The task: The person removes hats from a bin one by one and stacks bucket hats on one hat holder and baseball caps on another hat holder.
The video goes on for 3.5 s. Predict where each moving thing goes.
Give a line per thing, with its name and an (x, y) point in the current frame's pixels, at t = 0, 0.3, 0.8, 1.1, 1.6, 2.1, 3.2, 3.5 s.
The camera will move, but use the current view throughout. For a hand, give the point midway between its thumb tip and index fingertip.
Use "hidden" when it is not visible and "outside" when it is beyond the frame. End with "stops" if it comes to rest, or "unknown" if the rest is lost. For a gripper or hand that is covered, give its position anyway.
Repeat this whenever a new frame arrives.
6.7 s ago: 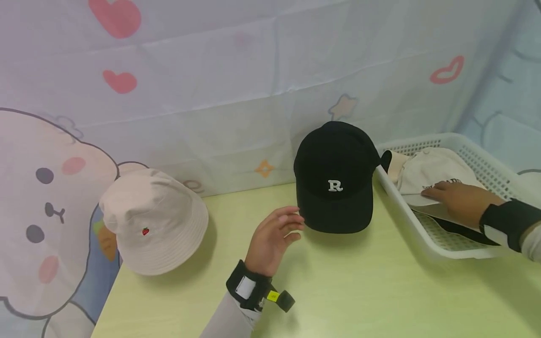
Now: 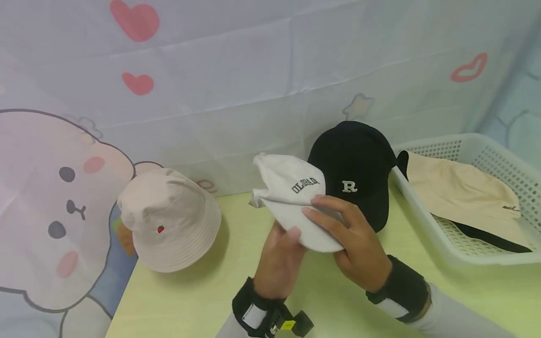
white COLORADO baseball cap: hidden (297, 200) (296, 200) (292, 197) (290, 190) (296, 185) (314, 175) (324, 167)

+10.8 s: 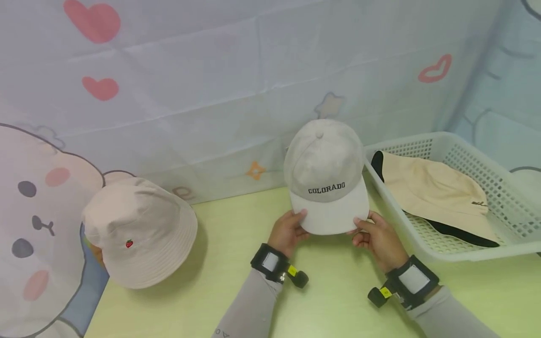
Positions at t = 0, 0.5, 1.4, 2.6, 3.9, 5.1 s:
left hand: (311, 209) (311, 211) (309, 214) (309, 219) (312, 231) (313, 249)
right hand: (354, 215) (353, 216) (353, 217) (359, 222) (356, 234) (355, 251)

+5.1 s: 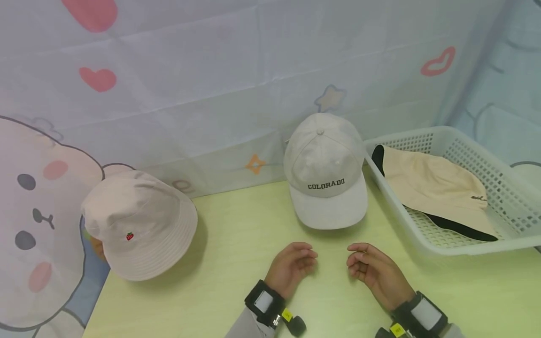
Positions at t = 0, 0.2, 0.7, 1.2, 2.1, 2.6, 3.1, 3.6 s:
right hand: (353, 245) (353, 246) (351, 243) (371, 231) (417, 203) (431, 185) (435, 172) (427, 166)

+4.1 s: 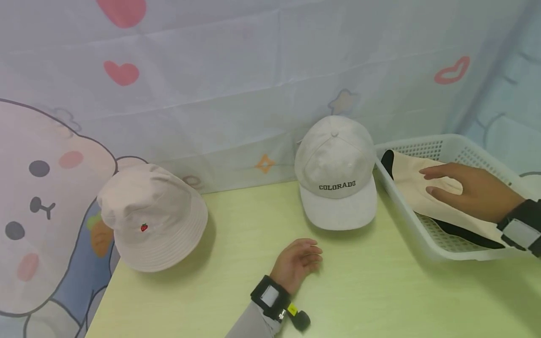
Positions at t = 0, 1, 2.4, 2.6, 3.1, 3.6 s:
beige bucket hat with black lining: (440, 194) (440, 194) (441, 189) (440, 188) (439, 183) (438, 180)

